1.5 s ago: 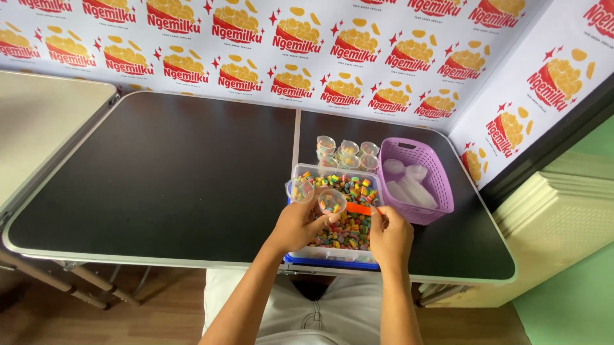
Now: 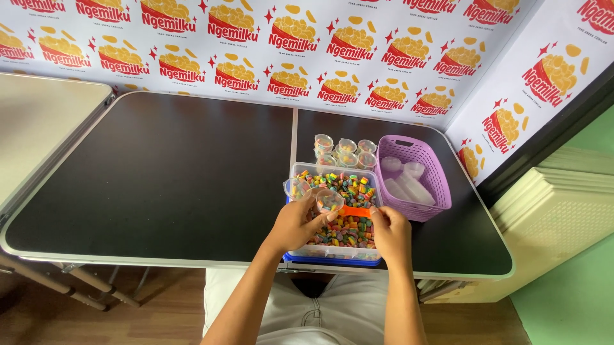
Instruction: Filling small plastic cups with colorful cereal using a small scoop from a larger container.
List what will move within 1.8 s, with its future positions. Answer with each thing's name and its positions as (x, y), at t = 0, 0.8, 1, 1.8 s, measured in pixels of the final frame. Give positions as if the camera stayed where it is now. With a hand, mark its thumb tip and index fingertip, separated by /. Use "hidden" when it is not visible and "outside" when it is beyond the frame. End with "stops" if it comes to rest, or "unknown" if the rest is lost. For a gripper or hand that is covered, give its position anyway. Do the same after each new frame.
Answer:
small orange scoop: (355, 211) (352, 205) (343, 204) (346, 199)
right hand: (372, 214)/(369, 221) (374, 204)/(369, 212) (364, 202)/(360, 215) (358, 203)/(358, 204)

